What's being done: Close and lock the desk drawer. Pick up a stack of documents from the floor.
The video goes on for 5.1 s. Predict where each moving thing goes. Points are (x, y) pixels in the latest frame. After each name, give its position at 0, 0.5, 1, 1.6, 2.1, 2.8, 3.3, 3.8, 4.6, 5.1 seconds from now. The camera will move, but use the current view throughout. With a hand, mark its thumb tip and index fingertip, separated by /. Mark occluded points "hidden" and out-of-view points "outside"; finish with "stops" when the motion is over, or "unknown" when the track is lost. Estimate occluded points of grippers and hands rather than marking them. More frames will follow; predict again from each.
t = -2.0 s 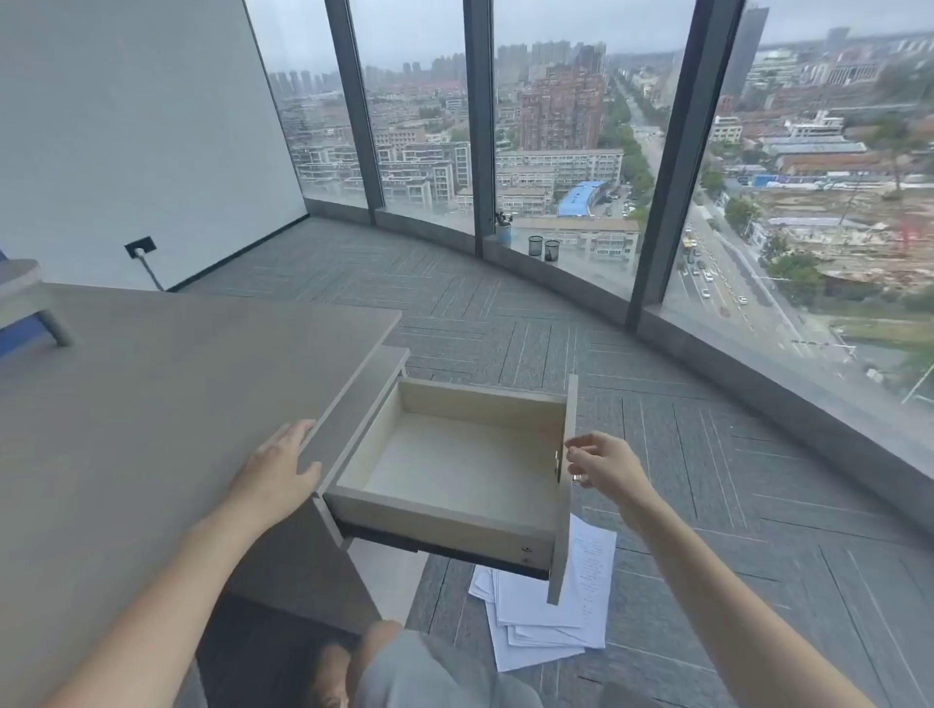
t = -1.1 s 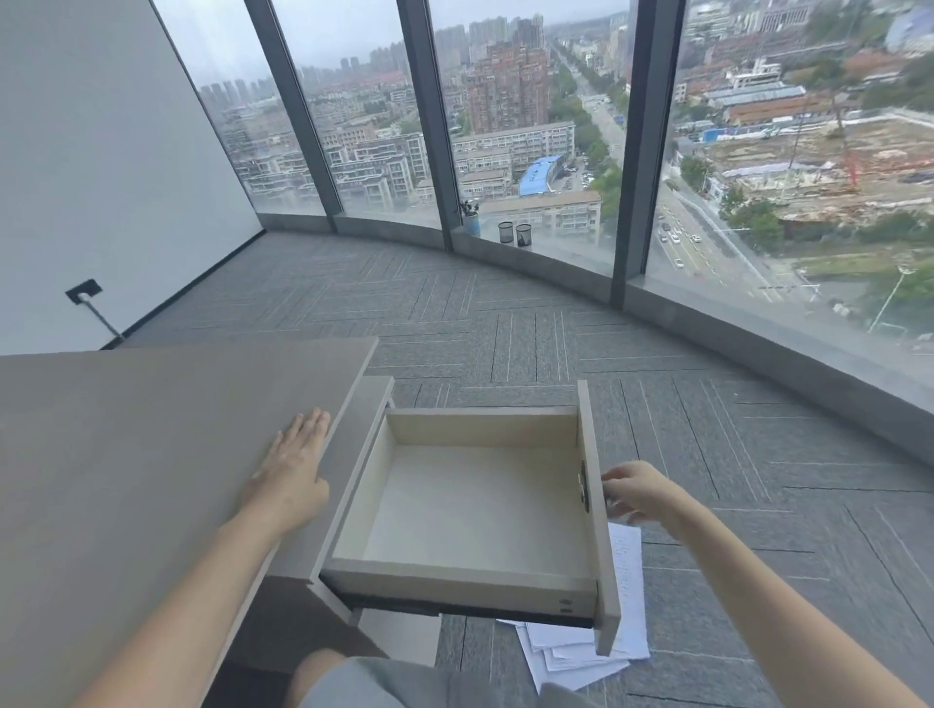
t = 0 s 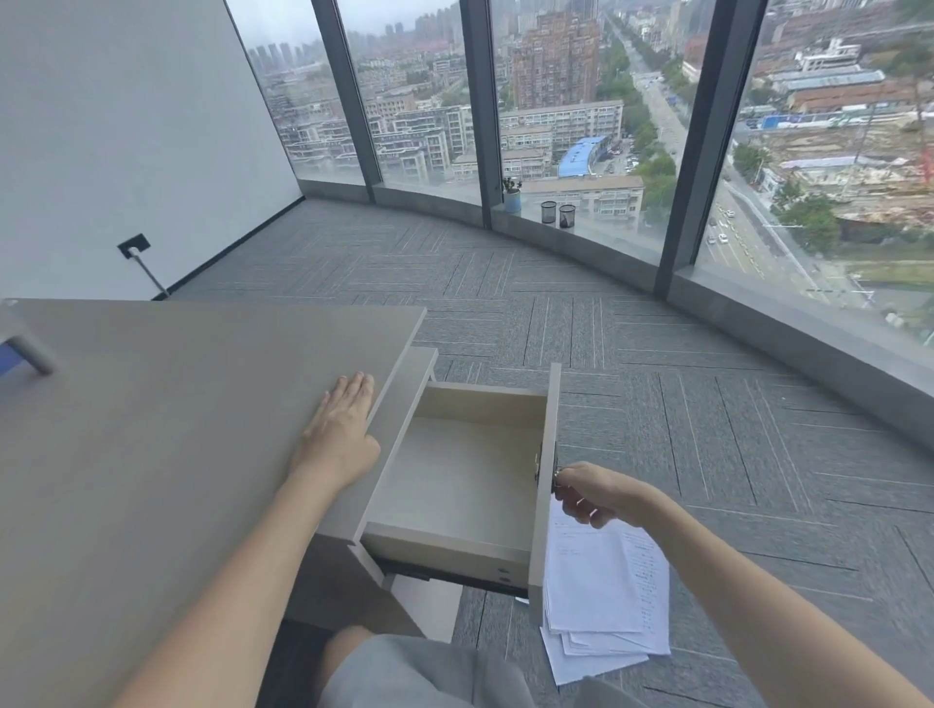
grey wooden desk drawer: (470, 485) (443, 481) (427, 471) (410, 447) stops
small metal drawer key: (555, 482) (494, 478) (441, 471) (413, 466) stops
left hand: (355, 435)/(362, 370) (354, 435)/(361, 370) (355, 433)/(362, 368) (354, 433)/(361, 369) (355, 432)/(362, 367) (357, 433)/(361, 367) (365, 432)/(360, 372) (449, 453)/(455, 423) (497, 449)/(503, 423) (578, 431)/(583, 410)
right hand: (564, 486)/(565, 498) (503, 476)/(503, 490) (451, 472)/(449, 481) (418, 468)/(418, 477) (417, 463)/(414, 477) (434, 462)/(422, 458) (427, 476)/(432, 466) (517, 482)/(513, 470) (579, 467)/(577, 462) (663, 450)/(659, 448)

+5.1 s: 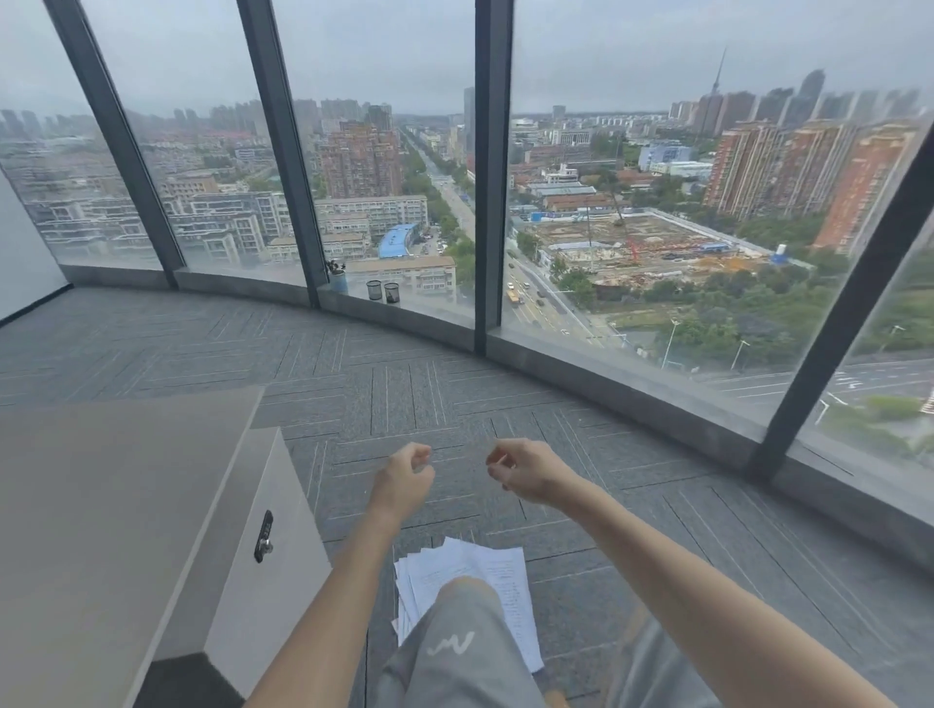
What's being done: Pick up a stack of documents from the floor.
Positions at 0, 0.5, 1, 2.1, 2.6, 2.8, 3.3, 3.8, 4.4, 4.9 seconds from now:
stack of white printed documents: (467, 572) (467, 572) (467, 572) (466, 598) (459, 608) (457, 609) (453, 613) (453, 610) (461, 614) (459, 493)
left hand: (426, 468)/(428, 451) (435, 483)/(436, 472) (424, 510)/(421, 504) (418, 631)/(411, 627) (413, 656)/(406, 652) (423, 657)/(418, 649) (427, 642)/(414, 647) (430, 635)/(425, 630) (437, 639)/(431, 626) (428, 529)/(430, 524)
right hand: (491, 466)/(489, 466) (505, 471)/(503, 476) (492, 481)/(491, 486) (503, 614)/(520, 601) (493, 605)/(508, 581) (487, 607)/(501, 581) (481, 619)/(495, 589) (481, 617)/(490, 588) (486, 606)/(496, 598) (485, 509)/(484, 509)

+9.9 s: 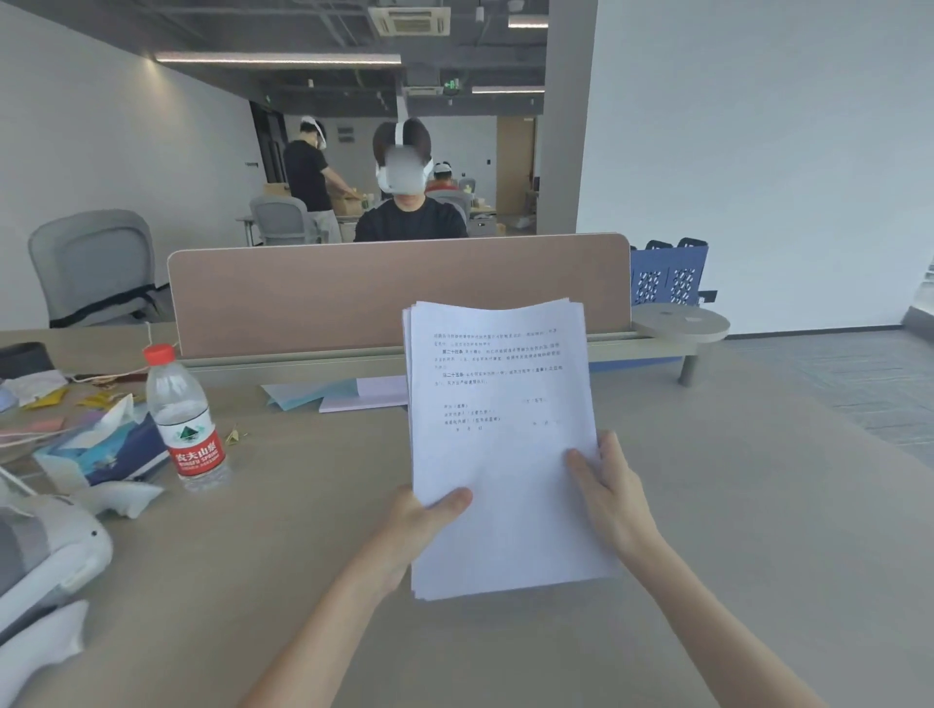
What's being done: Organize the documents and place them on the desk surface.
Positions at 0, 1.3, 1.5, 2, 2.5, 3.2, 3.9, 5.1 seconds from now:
stack of white printed documents: (505, 450) (500, 454) (494, 499) (478, 472) (462, 472) (555, 459) (572, 442) (755, 458)
left hand: (474, 492)/(473, 483) (404, 475)/(406, 474) (416, 500)/(411, 495) (406, 498)/(407, 492) (411, 500)/(408, 487) (466, 452)/(486, 464) (531, 492)/(536, 488) (710, 454)/(704, 443)
right hand: (572, 452)/(591, 468) (631, 493)/(622, 472) (601, 510)/(597, 498) (577, 512)/(577, 474) (587, 473)/(592, 463) (625, 448)/(617, 460) (642, 482)/(640, 486) (836, 464)/(820, 465)

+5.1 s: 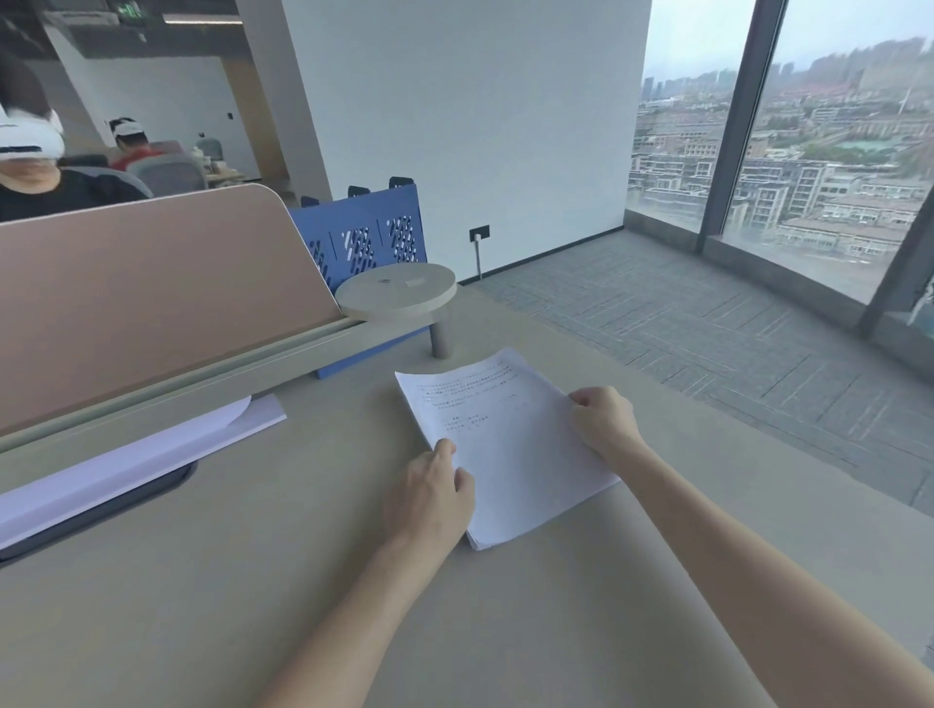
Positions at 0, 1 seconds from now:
stack of white printed documents: (508, 442) (507, 413)
left hand: (456, 465)/(451, 446) (484, 429)/(462, 432)
right hand: (583, 419)/(571, 419) (566, 391)/(559, 386)

